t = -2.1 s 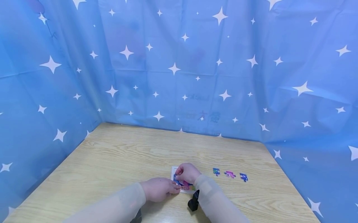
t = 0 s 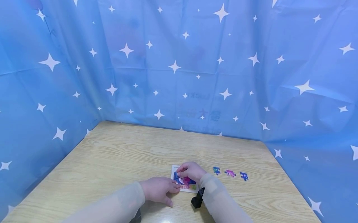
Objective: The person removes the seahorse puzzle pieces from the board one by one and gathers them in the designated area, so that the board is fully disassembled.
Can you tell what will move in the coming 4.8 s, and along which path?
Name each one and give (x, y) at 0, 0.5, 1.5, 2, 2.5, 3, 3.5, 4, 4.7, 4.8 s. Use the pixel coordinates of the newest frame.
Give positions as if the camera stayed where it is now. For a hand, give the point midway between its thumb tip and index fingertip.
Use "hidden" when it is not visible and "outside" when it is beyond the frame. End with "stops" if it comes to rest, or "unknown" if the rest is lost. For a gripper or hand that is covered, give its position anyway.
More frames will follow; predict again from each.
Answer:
blue puzzle piece with white patch: (178, 177) (178, 177) (180, 170) (203, 172) (218, 181) stops
right hand: (181, 175) (181, 174) (185, 167) (209, 170) (224, 180) (224, 180) (220, 176) (190, 175) stops

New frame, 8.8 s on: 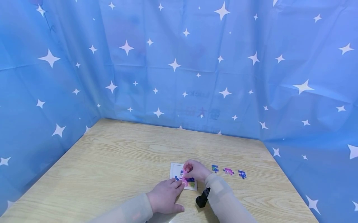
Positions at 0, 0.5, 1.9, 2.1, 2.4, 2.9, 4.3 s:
pink puzzle piece: (185, 175) (184, 174) (228, 179) (232, 182) stops
right hand: (188, 173) (189, 171) (233, 175) (237, 178) (238, 180) (224, 172) (193, 176)

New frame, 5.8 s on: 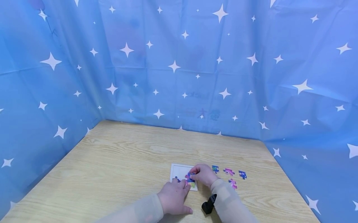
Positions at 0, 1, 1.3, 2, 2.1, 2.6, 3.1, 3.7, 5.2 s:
dark blue puzzle piece with pink tab: (190, 177) (190, 176) (193, 173) (225, 176) (229, 177) (244, 184) (246, 186) stops
left hand: (197, 199) (197, 199) (197, 199) (197, 199) (197, 199) (197, 199) (197, 199) (197, 199) (187, 200)
right hand: (194, 176) (194, 174) (198, 171) (229, 174) (234, 175) (248, 183) (250, 184) (239, 174) (192, 180)

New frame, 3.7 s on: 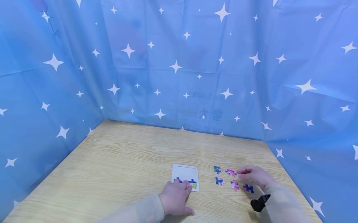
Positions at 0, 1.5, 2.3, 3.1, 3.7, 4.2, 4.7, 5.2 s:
left hand: (199, 200) (188, 201) (186, 201) (179, 202) stops
right hand: (241, 175) (194, 180) (181, 177) (181, 181) (183, 182) (182, 181) stops

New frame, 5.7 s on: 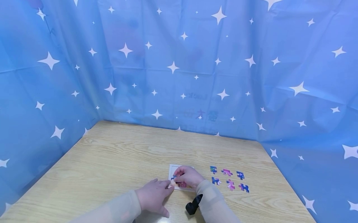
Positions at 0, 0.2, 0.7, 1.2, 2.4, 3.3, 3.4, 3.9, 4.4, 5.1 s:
peach and blue puzzle piece: (173, 181) (173, 182) (174, 181) (175, 181) (176, 178) (206, 181) (210, 184) (219, 194) (218, 194) hidden
left hand: (177, 202) (176, 203) (177, 203) (176, 202) (186, 202) stops
right hand: (178, 179) (178, 178) (179, 178) (179, 176) (181, 174) (211, 178) (215, 181) (224, 192) (223, 188) (193, 175)

